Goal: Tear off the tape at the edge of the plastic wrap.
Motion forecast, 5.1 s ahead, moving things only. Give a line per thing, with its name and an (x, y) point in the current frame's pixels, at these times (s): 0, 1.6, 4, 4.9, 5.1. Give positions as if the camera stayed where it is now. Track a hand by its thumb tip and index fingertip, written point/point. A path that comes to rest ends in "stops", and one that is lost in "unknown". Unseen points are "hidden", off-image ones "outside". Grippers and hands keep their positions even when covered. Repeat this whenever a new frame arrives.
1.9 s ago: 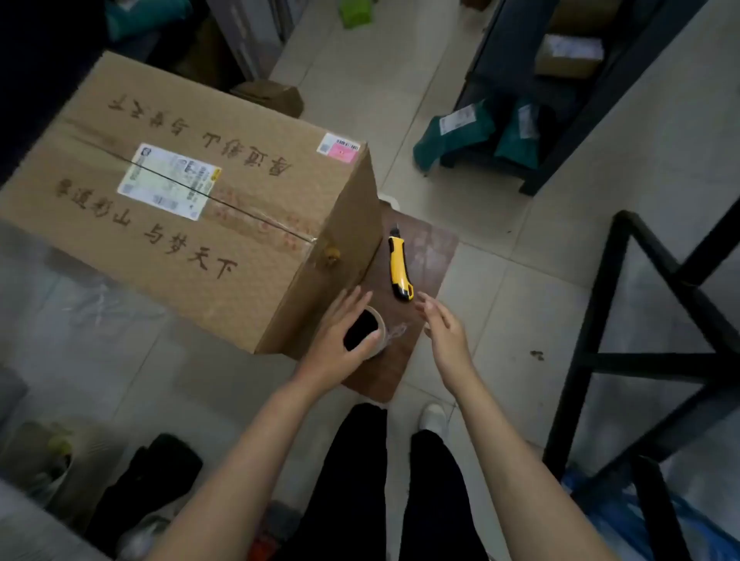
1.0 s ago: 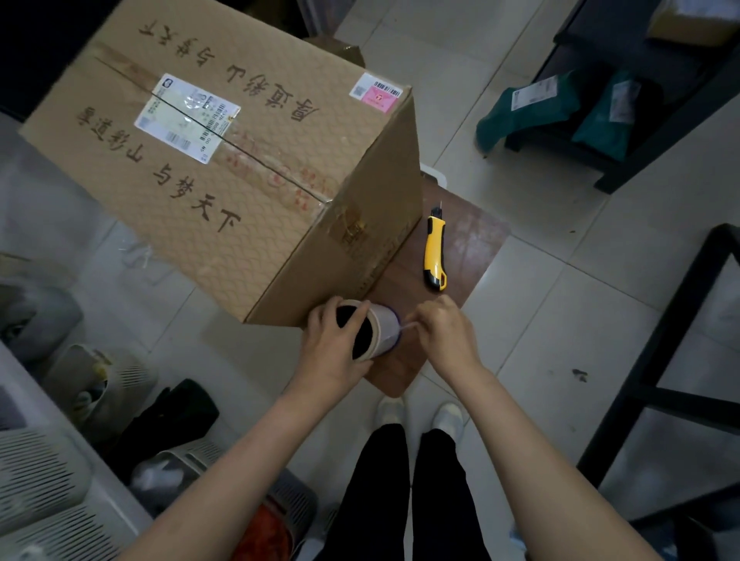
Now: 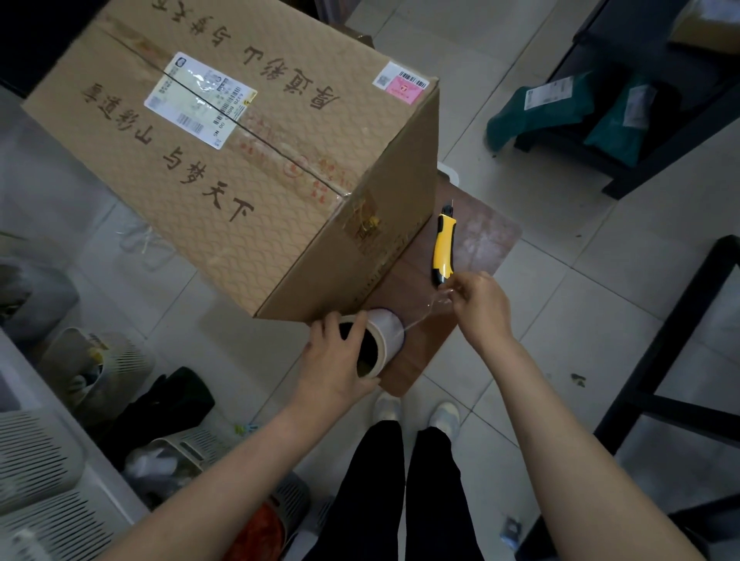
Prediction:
roll of clear plastic wrap: (375, 340) (353, 351) (328, 350) stops
left hand: (378, 376)/(362, 308) (370, 394)/(327, 342) (339, 398)/(297, 344) stops
right hand: (453, 292)/(441, 286) (422, 230)/(414, 230) unknown

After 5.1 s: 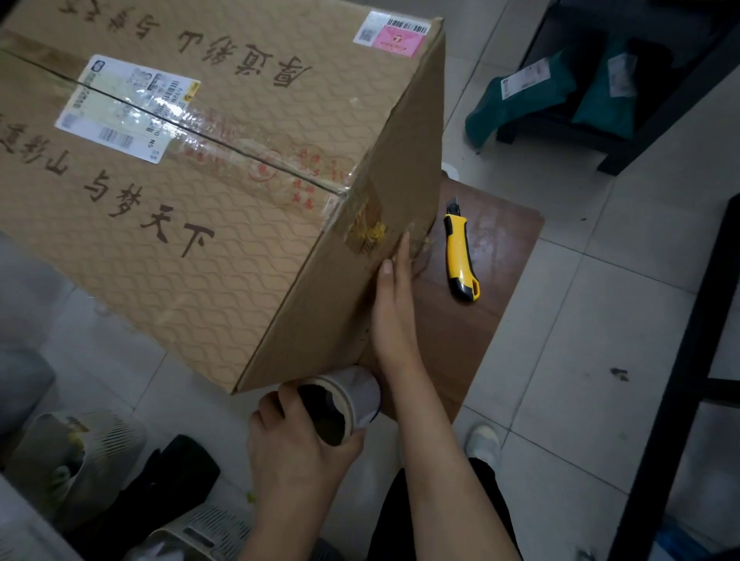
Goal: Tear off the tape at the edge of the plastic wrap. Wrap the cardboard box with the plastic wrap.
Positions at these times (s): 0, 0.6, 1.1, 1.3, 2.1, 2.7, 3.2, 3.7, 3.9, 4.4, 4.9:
roll of clear plastic wrap: (342, 404) (340, 409) (335, 405) (322, 417) (326, 470) (259, 459) (189, 457) (100, 409) (69, 406) (43, 329) (17, 276)
left hand: (365, 466)/(300, 406) (369, 435)/(291, 378) (319, 467)/(333, 437) (303, 454)/(306, 430) (265, 457)/(269, 417) (218, 440)/(232, 378) (137, 456)/(185, 385) (57, 387)/(83, 358) (28, 382)/(56, 353) (7, 302)/(37, 281) outside/(14, 224)
right hand: (389, 257)/(411, 230) (436, 368)/(424, 351) (389, 426)/(377, 410) (382, 423)/(373, 413) (395, 482)/(397, 455) (301, 492)/(332, 470) (229, 489)/(262, 474) (126, 443)/(160, 443) (94, 441)/(131, 445) (60, 365)/(98, 375) (31, 308)/(63, 323)

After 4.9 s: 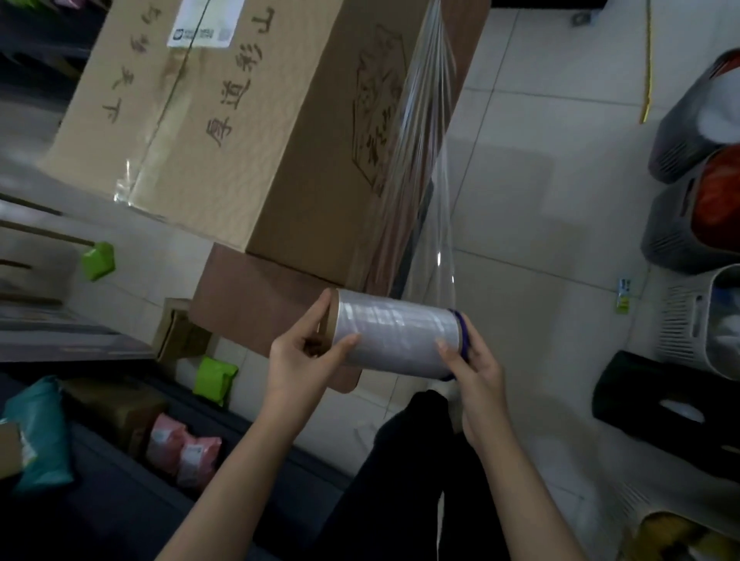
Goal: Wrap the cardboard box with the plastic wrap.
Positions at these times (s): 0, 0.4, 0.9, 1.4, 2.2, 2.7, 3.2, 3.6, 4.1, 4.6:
roll of clear plastic wrap: (395, 335) (337, 346) (287, 338) (237, 330) (176, 307) (140, 250) (131, 206) (128, 173) (139, 128) (158, 99)
left hand: (354, 336)/(329, 287) (295, 343)/(284, 295) (250, 328)/(251, 282) (210, 312)/(226, 266) (145, 284)/(174, 254) (108, 225)/(140, 204) (112, 177)/(146, 165) (108, 142)/(142, 134) (137, 99)/(167, 103) (158, 67)/(185, 81)
right hand: (437, 343)/(450, 313) (375, 358)/(395, 334) (320, 355)/(346, 339) (249, 356)/(300, 347) (196, 340)/(230, 341) (158, 285)/(188, 293) (136, 239)/(162, 252) (133, 205)/(157, 219) (134, 155)/(150, 170) (151, 127)/(157, 143)

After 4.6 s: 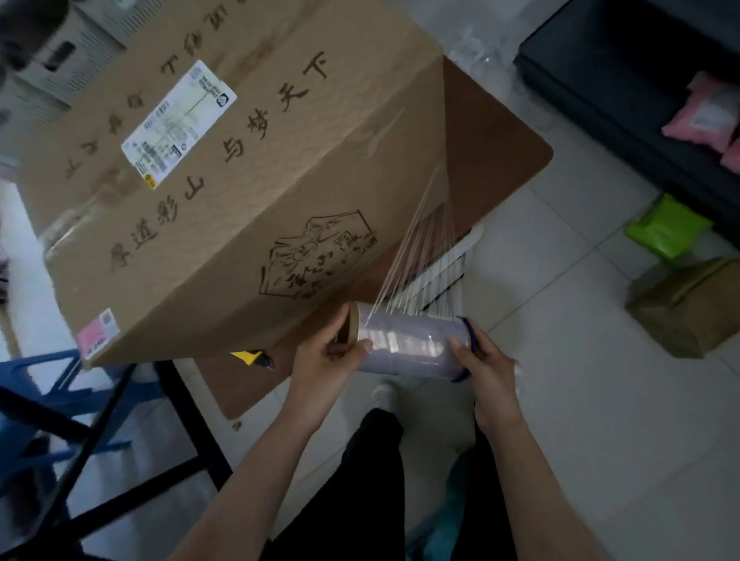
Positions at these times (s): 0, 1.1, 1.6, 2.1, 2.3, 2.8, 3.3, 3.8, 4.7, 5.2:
roll of clear plastic wrap: (408, 342) (259, 423) (157, 423) (135, 380) (129, 369) (124, 321) (109, 272) (116, 205) (145, 142) (167, 113)
left hand: (367, 344)/(351, 305) (214, 412)/(218, 370) (109, 414)/(123, 375) (95, 361)/(121, 327) (93, 347)/(119, 316) (92, 298)/(120, 274) (80, 243)/(111, 228) (100, 176)/(132, 173) (138, 118)/(164, 136) (143, 91)/(154, 112)
right hand: (450, 340)/(455, 318) (298, 434)/(313, 417) (197, 437)/(220, 420) (163, 404)/(198, 397) (153, 396)/(187, 392) (142, 350)/(172, 353) (123, 303)/(150, 310) (118, 237)/(146, 250) (144, 164)/(153, 180) (169, 132)/(180, 153)

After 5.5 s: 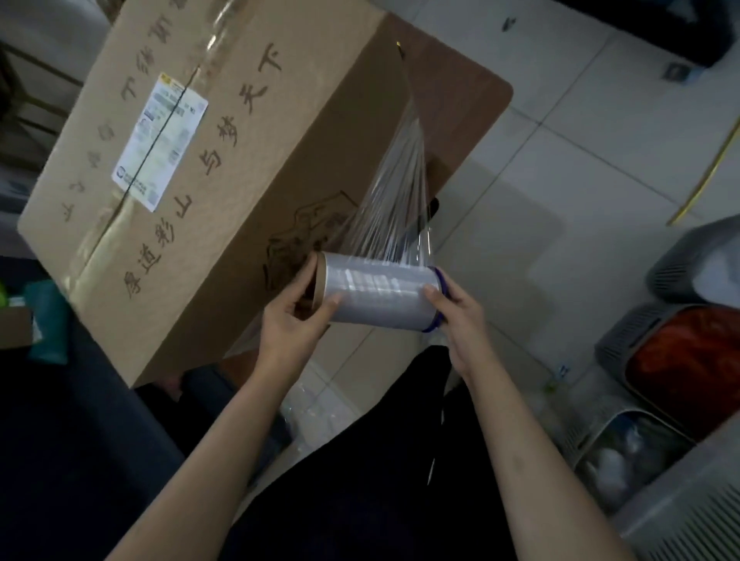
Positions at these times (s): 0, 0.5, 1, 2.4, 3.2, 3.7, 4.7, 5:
roll of clear plastic wrap: (377, 291) (322, 374) (225, 434) (158, 375) (125, 323) (109, 268) (109, 158) (113, 143)
left hand: (341, 293)/(319, 257) (285, 382)/(269, 340) (184, 442)/(174, 400) (123, 356)/(136, 326) (99, 300)/(119, 283) (77, 245)/(101, 237) (76, 129)/(95, 137) (90, 113)/(108, 127)
right hand: (422, 289)/(424, 269) (369, 370)/(380, 345) (275, 433)/(287, 411) (195, 390)/(211, 383) (145, 350)/(170, 346) (124, 297)/(153, 303) (121, 188)/(150, 197) (124, 174)/(142, 180)

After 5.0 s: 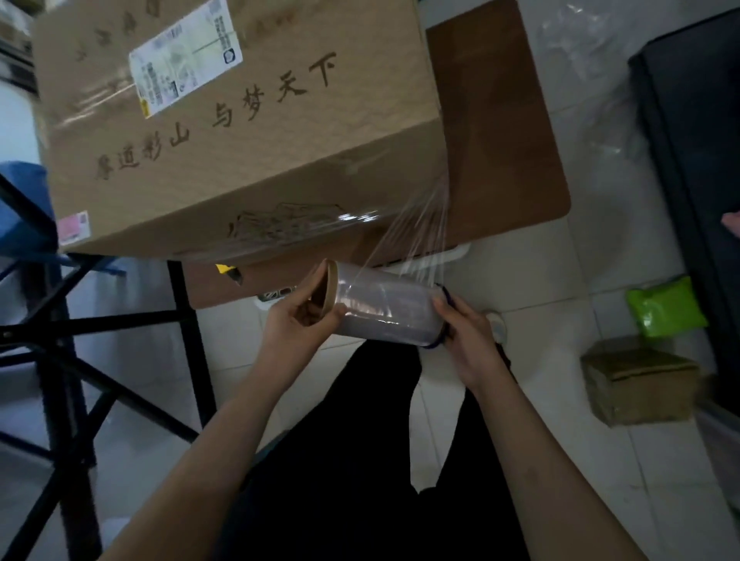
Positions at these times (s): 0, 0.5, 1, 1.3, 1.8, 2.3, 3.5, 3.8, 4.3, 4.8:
roll of clear plastic wrap: (385, 304) (310, 306) (251, 325) (198, 329) (144, 309) (93, 270) (80, 140) (81, 101) (106, 44) (138, 5)
left hand: (341, 304)/(324, 257) (265, 299)/(267, 253) (206, 328)/(217, 276) (151, 320)/(164, 281) (99, 290)/(115, 258) (53, 248)/(74, 220) (45, 104)/(76, 99) (46, 62)/(77, 61) (80, 2)/(113, 10) outside
right hand: (432, 302)/(426, 290) (358, 315)/(367, 303) (305, 341)/(315, 328) (244, 349)/(258, 336) (188, 333)/(206, 322) (133, 300)/(157, 294) (100, 184)/(126, 190) (100, 146)/(124, 156) (115, 94)/(136, 105) (143, 54)/(157, 64)

